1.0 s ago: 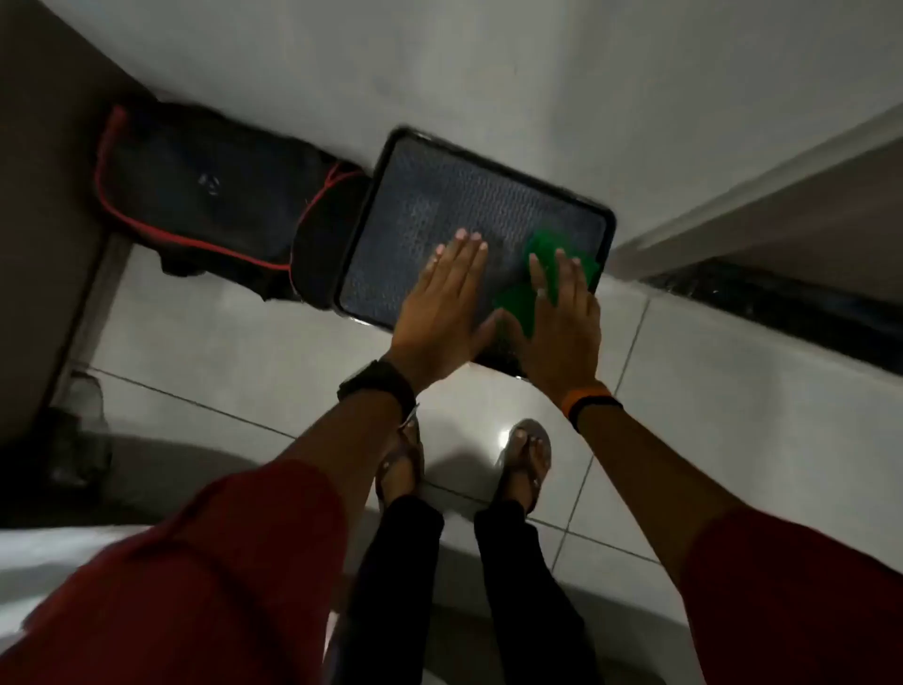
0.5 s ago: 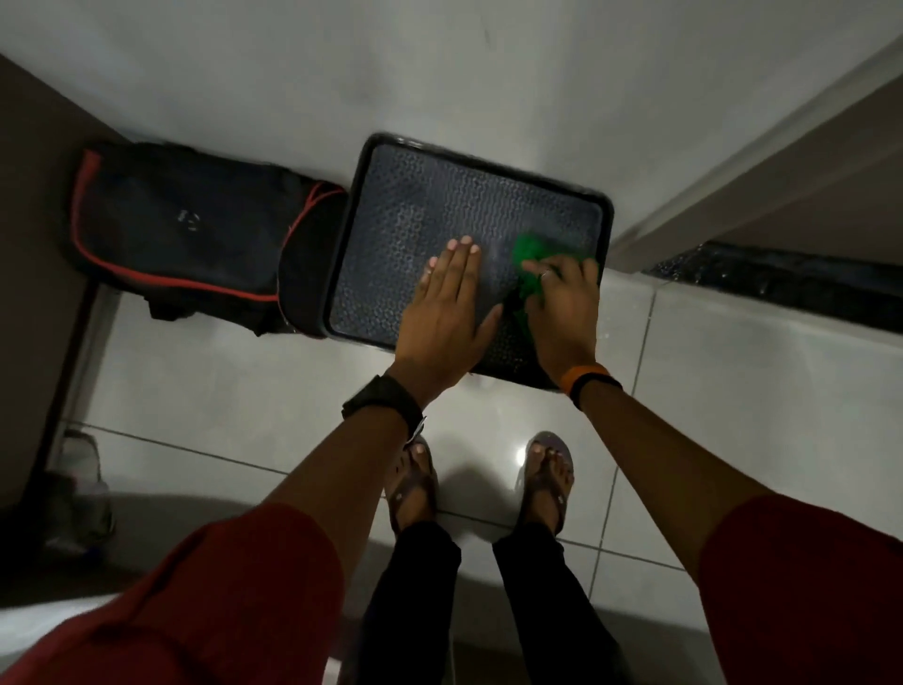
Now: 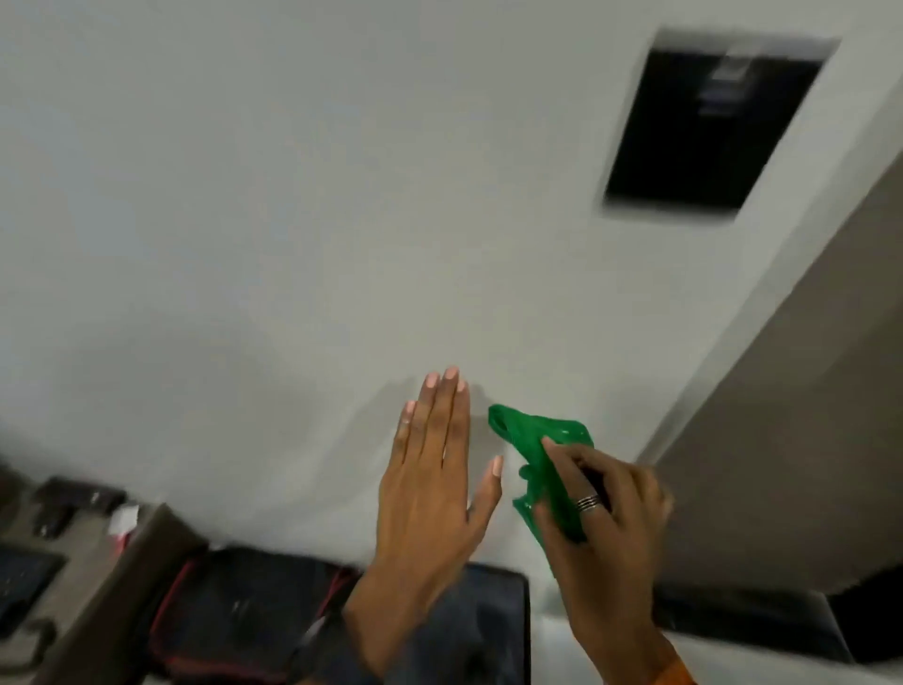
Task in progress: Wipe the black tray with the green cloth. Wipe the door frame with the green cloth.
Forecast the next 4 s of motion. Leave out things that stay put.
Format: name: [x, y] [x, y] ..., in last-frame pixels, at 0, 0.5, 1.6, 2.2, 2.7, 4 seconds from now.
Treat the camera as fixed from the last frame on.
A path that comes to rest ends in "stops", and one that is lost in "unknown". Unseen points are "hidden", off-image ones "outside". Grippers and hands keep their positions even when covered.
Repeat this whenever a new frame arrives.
green cloth: [550, 463] hidden hidden hidden hidden outside

